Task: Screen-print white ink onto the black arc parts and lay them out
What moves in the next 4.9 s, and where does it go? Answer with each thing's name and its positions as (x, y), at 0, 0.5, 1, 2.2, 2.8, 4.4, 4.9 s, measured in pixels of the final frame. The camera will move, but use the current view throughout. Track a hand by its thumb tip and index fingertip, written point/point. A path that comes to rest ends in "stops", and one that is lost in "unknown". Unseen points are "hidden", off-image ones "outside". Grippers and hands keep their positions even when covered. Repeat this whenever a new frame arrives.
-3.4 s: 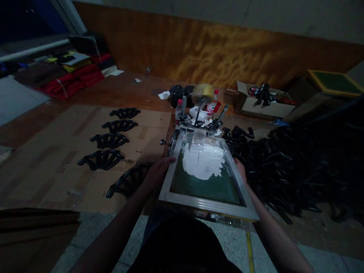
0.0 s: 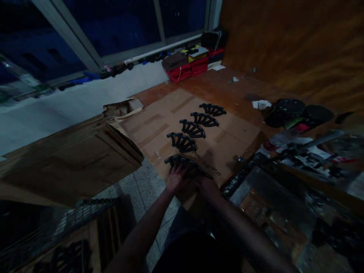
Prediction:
aluminium screen-printing frame: outside outside outside outside (288, 245) hidden hidden
nested bunch of black arc parts: (185, 165) (168, 154) (170, 158) stops
black arc part: hidden (205, 186) (219, 202) (219, 202) (219, 202) (219, 202) hidden
left hand: (187, 179)/(185, 167) (168, 167)/(169, 156) (208, 192)/(207, 182) (263, 206)/(260, 201) (243, 207)/(242, 196) unknown
right hand: (196, 184)/(199, 185) (200, 193)/(197, 190) unknown

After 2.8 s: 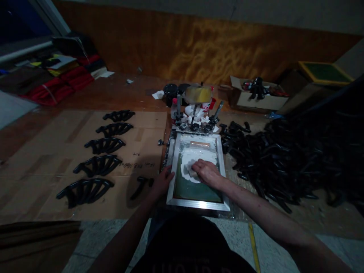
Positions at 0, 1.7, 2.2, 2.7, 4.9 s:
aluminium screen-printing frame: (198, 171) (224, 139) (224, 139) (204, 171) (203, 137)

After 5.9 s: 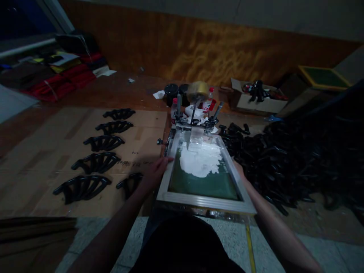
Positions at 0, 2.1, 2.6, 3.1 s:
aluminium screen-printing frame: (202, 170) (232, 138) (232, 138) (207, 165)
black arc part: hidden (226, 174) (198, 165) hidden

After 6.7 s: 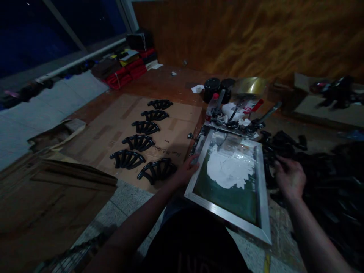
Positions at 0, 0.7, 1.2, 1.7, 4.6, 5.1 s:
aluminium screen-printing frame: (229, 178) (225, 175) (226, 176) (283, 159) (286, 147) (286, 147)
small squeegee: hidden (225, 181) (224, 165) hidden hidden hidden
black arc part: hidden hidden hidden (222, 172) (200, 175) hidden
left hand: (199, 163)/(199, 157) (198, 168)/(197, 162) (199, 167)/(198, 162) (200, 124)/(210, 127) (201, 184)/(196, 180) (198, 187)/(194, 188)
right hand: (272, 160)/(272, 153) (232, 183)/(223, 180) (222, 170)/(218, 162) unknown

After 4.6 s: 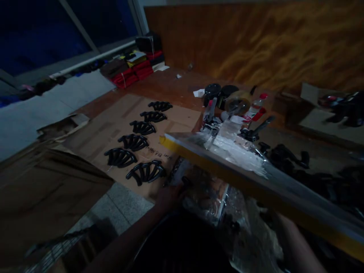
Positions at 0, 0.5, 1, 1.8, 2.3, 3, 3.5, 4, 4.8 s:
aluminium screen-printing frame: (250, 173) (250, 173) (250, 173) (250, 173) (250, 173) (250, 173) (258, 171) (258, 169) (215, 191)
black arc part: (186, 183) hidden hidden (186, 186) (235, 208) (252, 215) (252, 215) (252, 215) hidden
black arc part: hidden hidden hidden hidden hidden (262, 187) (205, 181) (199, 178) hidden
white wiping cloth: hidden (184, 187) (190, 189) (213, 189) (235, 166) (261, 140) stops
left hand: (186, 192)/(182, 187) (181, 195)/(179, 195) (184, 195)/(181, 193) (183, 195)/(182, 187) (233, 219)/(228, 211) (190, 169)/(190, 170) (173, 131)/(185, 131) (181, 128)/(188, 139) (177, 167)/(183, 168)

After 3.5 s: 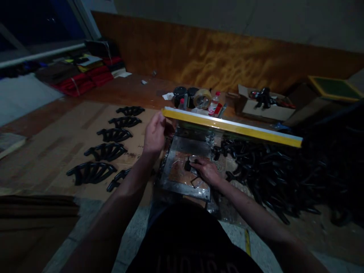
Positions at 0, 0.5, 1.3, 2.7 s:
aluminium screen-printing frame: (225, 127) (223, 127) (201, 161) (196, 167)
left hand: (165, 113)/(171, 117) (170, 111)/(175, 121) (169, 150)/(173, 153) (172, 169)/(172, 164)
right hand: (197, 168)/(190, 165) (185, 170)/(183, 159) unknown

